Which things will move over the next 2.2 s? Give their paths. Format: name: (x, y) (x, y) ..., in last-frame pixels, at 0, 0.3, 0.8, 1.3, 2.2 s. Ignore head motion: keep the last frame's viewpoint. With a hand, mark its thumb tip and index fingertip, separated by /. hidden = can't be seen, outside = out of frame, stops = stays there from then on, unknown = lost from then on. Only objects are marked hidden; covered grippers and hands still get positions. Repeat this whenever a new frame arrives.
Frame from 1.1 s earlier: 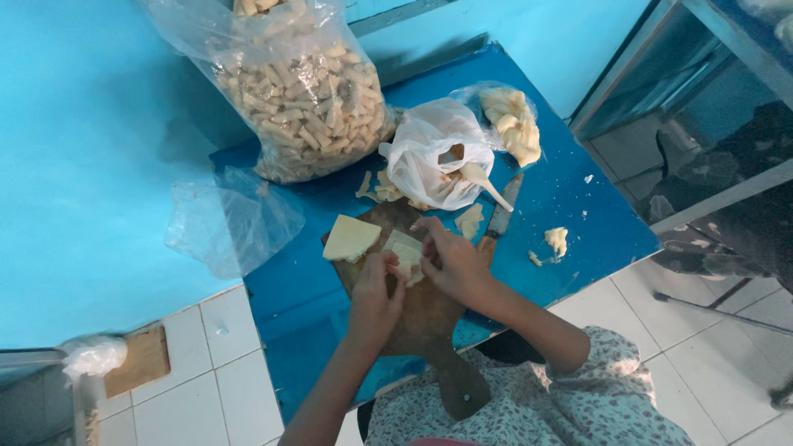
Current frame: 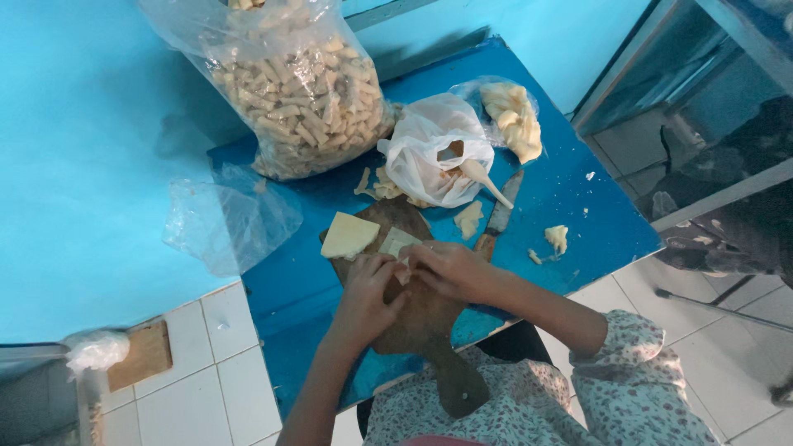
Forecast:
left hand: (404, 295)/(399, 269) (401, 278)/(400, 272) (395, 272)/(393, 266) (392, 270)/(394, 263) (392, 267)/(390, 257)
right hand: (417, 275)/(403, 254) (416, 279)/(406, 256) (411, 273)/(399, 254) (412, 262)/(400, 234) (406, 263)/(393, 242)

